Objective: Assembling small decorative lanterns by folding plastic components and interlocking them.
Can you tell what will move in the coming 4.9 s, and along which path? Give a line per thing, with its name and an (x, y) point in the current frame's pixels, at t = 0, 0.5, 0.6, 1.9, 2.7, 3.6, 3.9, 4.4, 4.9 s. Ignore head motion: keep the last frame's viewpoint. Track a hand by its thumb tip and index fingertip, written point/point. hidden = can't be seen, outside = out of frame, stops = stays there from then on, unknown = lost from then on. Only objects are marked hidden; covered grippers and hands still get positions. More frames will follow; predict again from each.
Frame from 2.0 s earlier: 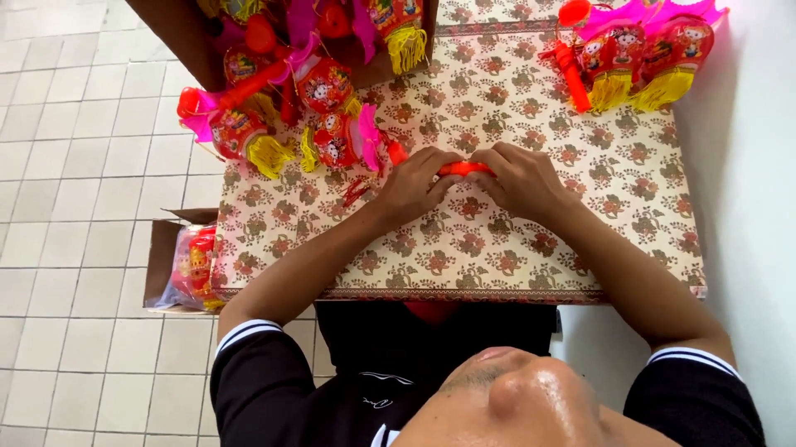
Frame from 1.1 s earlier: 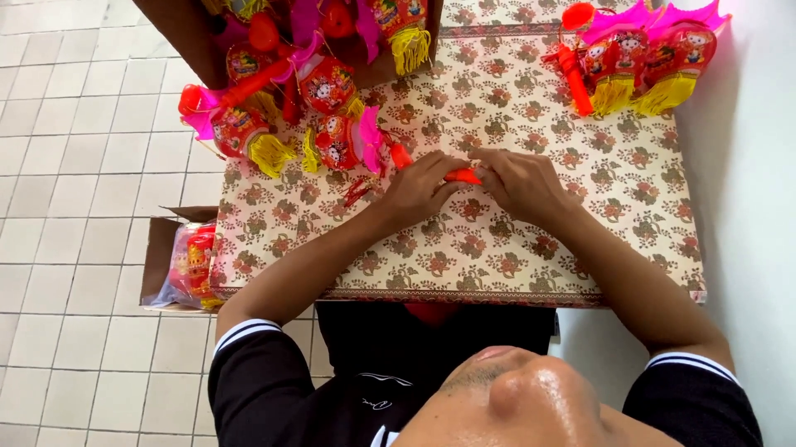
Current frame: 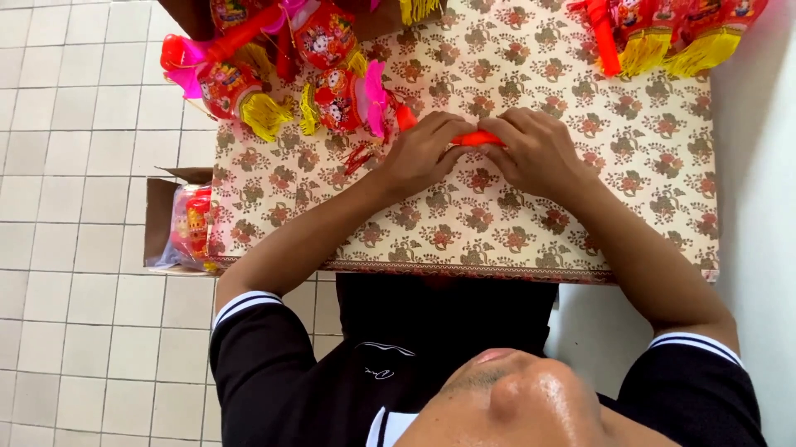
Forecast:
red lantern with pink roof and yellow tassel: (342, 101) (341, 101) (342, 101) (361, 100) (423, 107) (427, 113) (427, 112) (412, 95) (403, 83)
red plastic handle tube: (500, 140) (497, 153) (497, 154) (515, 126) (541, 107) (527, 121) (528, 115) (531, 113) (526, 109)
left hand: (471, 147)/(476, 129) (476, 155)/(478, 138) (476, 156)/(477, 139) (410, 72)/(413, 59) (418, 83)/(427, 76) (408, 79)/(432, 83) (410, 80)/(433, 85) (423, 83)/(403, 55) (425, 93)/(408, 51)
right hand: (481, 146)/(482, 130) (487, 141)/(486, 143) (485, 144)/(485, 143) (522, 102)/(496, 132) (542, 85)/(520, 82) (528, 113)/(504, 114) (527, 95)/(508, 116) (530, 102)/(507, 103) (510, 104)/(513, 98)

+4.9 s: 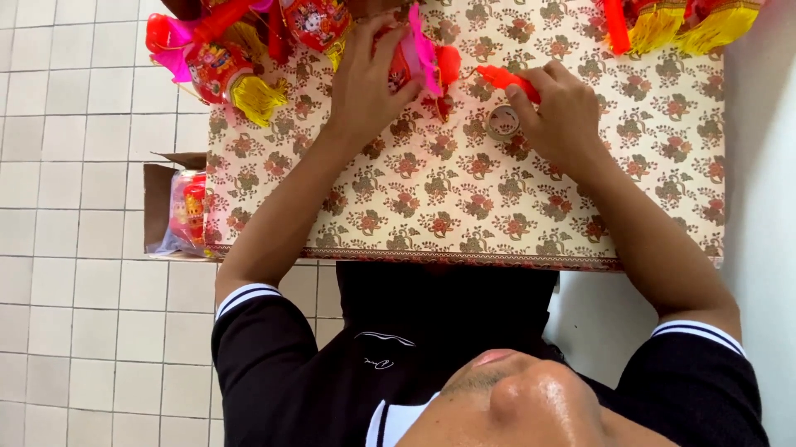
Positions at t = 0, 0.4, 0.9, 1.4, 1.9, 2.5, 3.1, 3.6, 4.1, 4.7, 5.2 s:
red lantern with pink roof and yellow tassel: (400, 62) (399, 60) (380, 65) stops
red plastic handle tube: (530, 89) (522, 95) (493, 129) (491, 135) (493, 127) (492, 122) (494, 126) stops
left hand: (424, 73)/(405, 28) (426, 72)/(421, 36) (470, 133)/(459, 111) (464, 140)/(446, 127) (465, 128)/(455, 113) (468, 123)/(460, 108) (473, 132)/(466, 110) (473, 139)/(473, 114) (468, 131)/(469, 116) (469, 129)/(465, 114) (470, 146)/(467, 116)
right hand: (513, 85)/(516, 78) (511, 91)/(510, 90) (476, 129)/(477, 121) (478, 119)/(477, 125) (473, 127)/(475, 116) (472, 125)/(477, 111) (468, 128)/(476, 114) (478, 124)/(476, 115) (472, 132)/(475, 119) stops

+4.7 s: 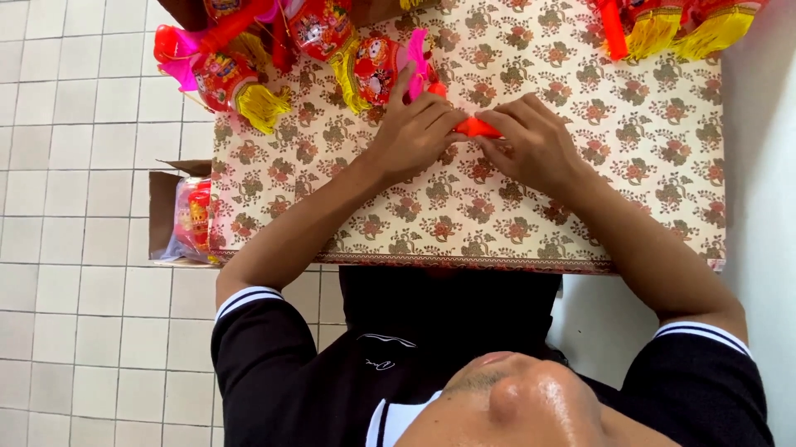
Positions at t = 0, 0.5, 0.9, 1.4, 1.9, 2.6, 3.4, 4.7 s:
red plastic handle tube: (498, 130) (498, 136) (496, 138) (526, 109) (530, 126) (531, 101) (513, 132) (503, 133)
left hand: (471, 133)/(466, 120) (472, 151)/(469, 121) (470, 140)/(458, 126) (469, 134)/(460, 117) (471, 137)/(461, 122) (470, 129)/(463, 111) (475, 152)/(473, 126) (474, 138)/(474, 128)
right hand: (478, 133)/(479, 119) (476, 136)/(481, 122) (473, 137)/(481, 127) (507, 108)/(503, 97) (518, 134)/(499, 115) (516, 108)/(519, 92) (477, 137)/(484, 127) (472, 139)/(481, 128)

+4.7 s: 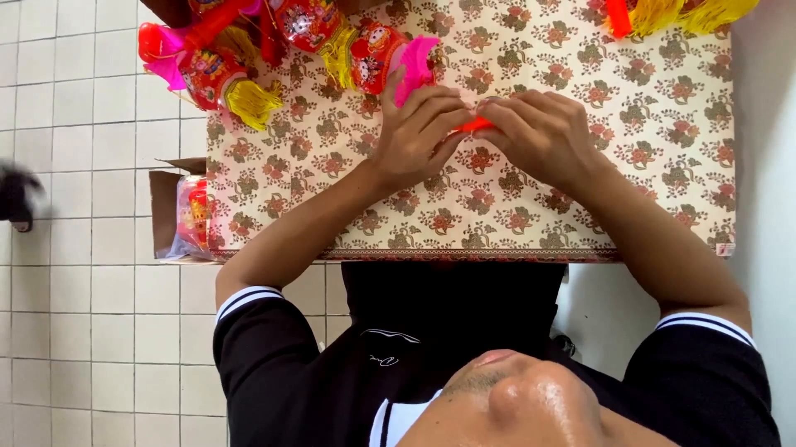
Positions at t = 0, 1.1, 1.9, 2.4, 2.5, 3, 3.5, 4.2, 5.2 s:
red lantern with pink roof and yellow tassel: (379, 58) (385, 56) (385, 54) (385, 54) (385, 54) (382, 49) (382, 53) (386, 51) (428, 87)
red plastic handle tube: (501, 122) (499, 113) (499, 112) (510, 99) (513, 100) (508, 93) (496, 111) (508, 108) (545, 68)
left hand: (471, 127)/(472, 117) (464, 115)/(462, 97) (461, 113)/(461, 97) (457, 108)/(454, 87) (457, 107)/(455, 88) (453, 104)/(451, 84) (455, 111)/(458, 98) (446, 94)/(448, 66) (414, 67)/(420, 69)
right hand: (469, 128)/(478, 117) (474, 122)/(494, 106) (499, 96)/(500, 102) (514, 91)/(518, 68) (518, 79)/(521, 58) (504, 92)/(508, 84) (476, 119)/(479, 99) (503, 100)/(493, 110) (534, 60)/(555, 49)

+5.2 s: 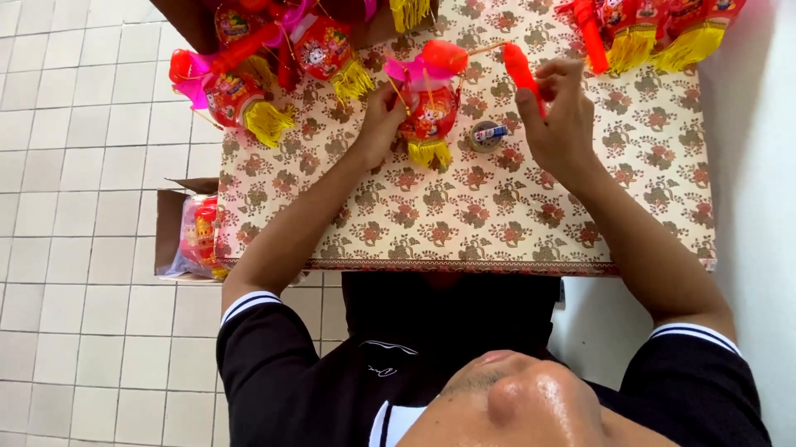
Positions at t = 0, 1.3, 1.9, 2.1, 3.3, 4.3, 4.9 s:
red lantern with pink roof and yellow tassel: (428, 108) (449, 120) (436, 109) (424, 99) (437, 99) (438, 99) (426, 89)
red plastic handle tube: (530, 92) (485, 111) hidden hidden (386, 68) (381, 81) hidden
left hand: (416, 92)/(421, 94) (458, 147)/(450, 135) (444, 130)/(436, 110) (435, 113)/(420, 88) (459, 138)/(419, 83) (470, 146)/(420, 88) (452, 124)/(404, 72)
right hand: (521, 85)/(538, 76) (487, 131)/(496, 131) (480, 139)/(483, 143) (476, 144)/(477, 149) (457, 184)/(462, 185) (474, 135)/(477, 137) (470, 148)/(477, 159)

